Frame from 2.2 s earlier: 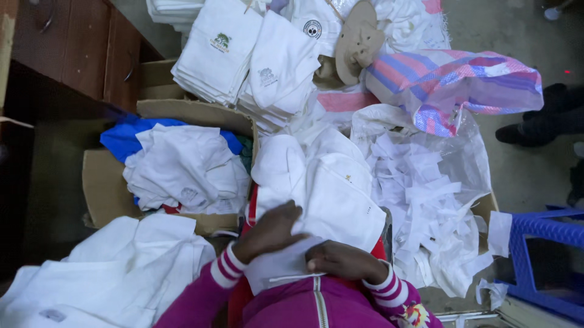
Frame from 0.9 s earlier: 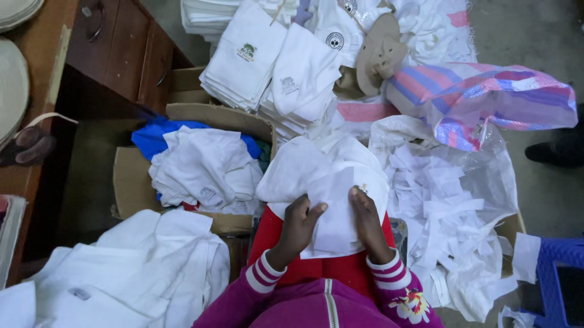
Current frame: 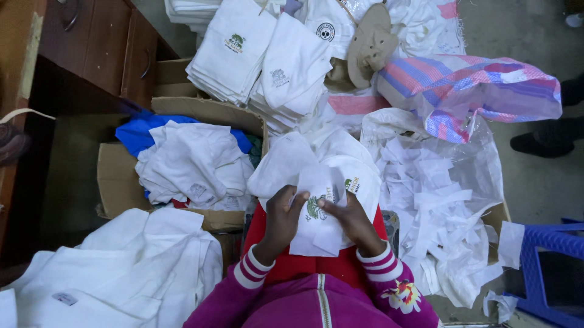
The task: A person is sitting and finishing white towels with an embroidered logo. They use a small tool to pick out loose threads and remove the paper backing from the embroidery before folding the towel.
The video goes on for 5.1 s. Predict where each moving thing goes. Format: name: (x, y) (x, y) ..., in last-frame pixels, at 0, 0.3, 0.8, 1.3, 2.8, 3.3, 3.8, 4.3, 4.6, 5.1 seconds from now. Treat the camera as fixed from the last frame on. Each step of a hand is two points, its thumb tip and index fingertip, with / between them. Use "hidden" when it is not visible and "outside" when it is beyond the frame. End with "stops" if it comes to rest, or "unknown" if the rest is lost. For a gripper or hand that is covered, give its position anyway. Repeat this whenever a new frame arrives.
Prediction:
white embroidered towel: (292, 178) (288, 177) (289, 177) (293, 173) (289, 176) (292, 181) (292, 180) (296, 181) (250, 176) (284, 201)
white paper backing: (318, 210) (317, 211) (313, 224) (345, 218) (319, 225) (326, 221) (328, 228) (340, 227) (385, 223) (321, 217)
left hand: (306, 197)/(301, 207) (310, 210)/(302, 210) (334, 226)/(341, 214) (336, 205)/(336, 196) (294, 192)/(309, 203) (314, 235)/(324, 229) (317, 236)/(327, 231) (312, 243)/(321, 239) (207, 185)/(205, 185) (321, 207)/(317, 212)
right hand: (300, 203)/(321, 194) (310, 205)/(316, 197) (329, 204)/(327, 191) (344, 235)/(343, 230) (324, 226)/(322, 211) (335, 234)/(332, 225) (329, 234)/(326, 230) (374, 192)/(367, 202) (406, 197)/(408, 199) (326, 220)/(329, 195)

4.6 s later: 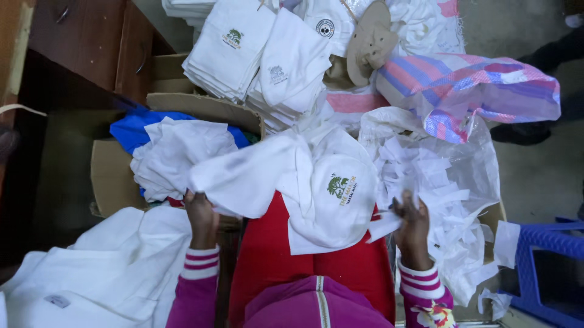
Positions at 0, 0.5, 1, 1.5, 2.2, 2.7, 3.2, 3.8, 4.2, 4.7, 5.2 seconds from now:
white embroidered towel: (248, 175) (283, 201) (286, 198) (321, 182) (311, 176) (317, 178) (313, 173) (313, 180) (311, 173) (282, 186) (193, 159)
white paper backing: (385, 223) (321, 217) (313, 208) (366, 232) (326, 195) (340, 201) (326, 191) (362, 173) (344, 171) (379, 186) (427, 181)
left hand: (204, 184)/(203, 183) (320, 207)/(317, 212) (285, 193)/(285, 199) (284, 183)/(283, 176) (318, 202)/(314, 189) (327, 191)/(320, 190) (316, 201)/(312, 202) (336, 289)/(340, 285) (322, 192)/(328, 187) (261, 193)/(260, 191) (216, 176)/(225, 172)
right hand: (407, 197)/(408, 199) (326, 220)/(329, 195) (321, 217)/(327, 211) (354, 215)/(356, 209) (335, 196)/(330, 180) (336, 188)/(332, 189) (318, 214)/(322, 198) (360, 167)/(354, 177) (326, 175)/(325, 184) (390, 166)/(390, 179) (428, 179)/(435, 190)

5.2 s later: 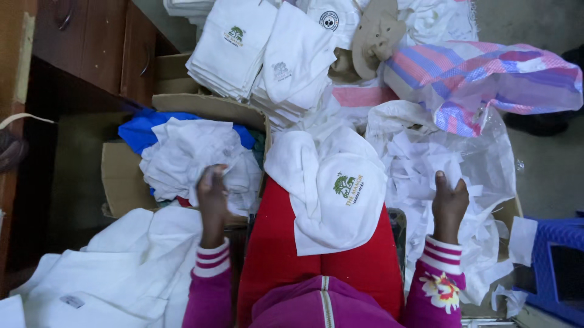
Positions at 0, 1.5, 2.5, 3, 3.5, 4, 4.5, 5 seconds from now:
white embroidered towel: (333, 191) (334, 202) (316, 189) (317, 182) (316, 185) (319, 189) (314, 185) (319, 187)
white paper backing: hidden hidden (324, 211) (329, 208) (313, 203) (330, 198) (335, 202) (337, 198)
left hand: (219, 177)/(229, 173) (327, 182)/(328, 175) (275, 204)/(272, 200) (325, 222)/(316, 228) (299, 199)/(303, 184) (328, 201)/(330, 193) (347, 217)/(334, 213) (342, 205)/(340, 192)
right hand: (437, 175)/(444, 187) (344, 229)/(344, 209) (350, 249)/(347, 241) (315, 233)/(328, 212) (333, 217)/(355, 189) (343, 214)/(359, 203) (344, 222)/(350, 226) (442, 188)/(469, 188)

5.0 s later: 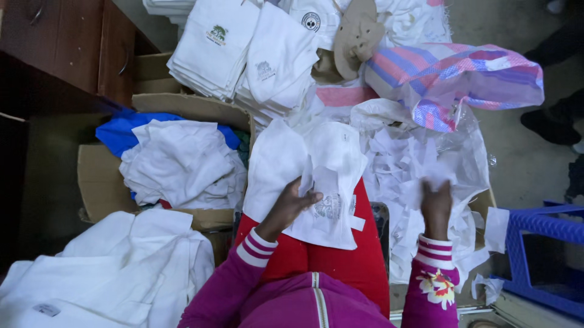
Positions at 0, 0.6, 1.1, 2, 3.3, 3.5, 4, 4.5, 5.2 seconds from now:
white embroidered towel: (306, 182) (307, 181) (312, 177) (325, 174) (330, 172) (327, 175) (325, 181) (209, 212) (182, 163)
white embroidered towel: (274, 157) (274, 157) (274, 157) (274, 157) (274, 157) (274, 157) (274, 157) (274, 157) (313, 171)
white paper backing: (324, 193) (335, 185) (293, 241) (322, 184) (325, 268) (291, 206) (335, 216) (373, 200) hidden
left hand: (329, 199)/(326, 187) (321, 186)/(329, 176) (286, 238)/(295, 220) (324, 195)/(321, 179) (322, 270)/(325, 265) (303, 216)/(305, 199) (329, 217)/(328, 220) (158, 171)/(151, 179) (330, 176)/(330, 171)
right hand: (423, 181)/(448, 182) (334, 168)/(332, 176) (369, 148)/(359, 158) (354, 189)/(356, 179) (395, 181)/(389, 186) (344, 193)/(339, 203) (361, 194)/(356, 203) (380, 187)/(373, 191) (376, 179)/(374, 171)

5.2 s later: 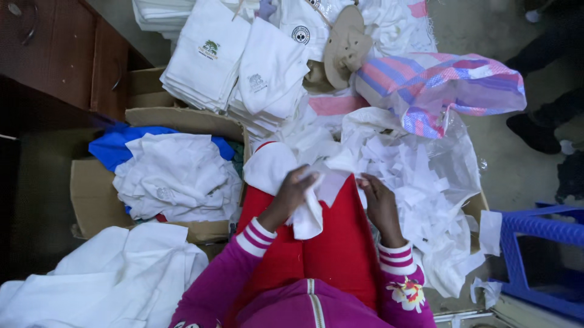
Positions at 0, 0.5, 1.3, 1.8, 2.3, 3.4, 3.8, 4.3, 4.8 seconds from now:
white embroidered towel: (303, 182) (301, 209) (292, 212) (294, 210) (294, 214) (307, 218) (323, 189) (302, 220) (265, 203)
white paper backing: (319, 178) (314, 187) (305, 203) (301, 202) (301, 195) (300, 216) (333, 194) (293, 215) (305, 237)
left hand: (321, 187)/(322, 181) (287, 202)/(291, 204) (298, 202)/(283, 201) (299, 202)/(301, 202) (305, 199)/(303, 199) (312, 215)/(312, 214) (318, 220)/(303, 231) (290, 209)/(298, 194) (294, 226)/(310, 214)
right hand: (367, 188)/(366, 180) (317, 198)/(325, 189) (305, 198)/(318, 186) (287, 197)/(308, 189) (311, 206)/(307, 187) (382, 200)/(404, 183) (377, 177)/(376, 173) (306, 255)/(297, 243) (310, 229)/(303, 217)

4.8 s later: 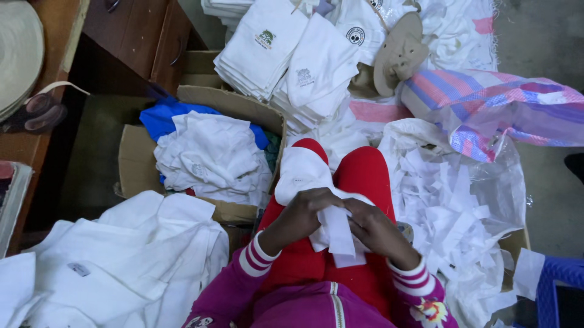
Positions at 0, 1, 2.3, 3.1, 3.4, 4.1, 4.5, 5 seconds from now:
white embroidered towel: (315, 187) (321, 206) (330, 177) (313, 209) (320, 193) (320, 194) (318, 190) (333, 179)
white paper backing: (338, 232) (321, 229) (315, 210) (299, 204) (308, 230) (315, 211) (335, 253) (284, 251)
left hand: (327, 219)/(347, 210) (320, 241)/(316, 215) (321, 219)/(322, 206) (296, 211)/(299, 201) (310, 217)/(311, 203) (326, 228)/(324, 195) (337, 228)/(338, 230) (321, 264)/(336, 263)
right hand: (343, 225)/(338, 212) (370, 175)/(363, 173) (365, 169)/(350, 168) (321, 212)/(323, 220) (331, 197)/(321, 204) (331, 198)/(328, 186) (339, 177)/(336, 191) (354, 167)/(349, 168)

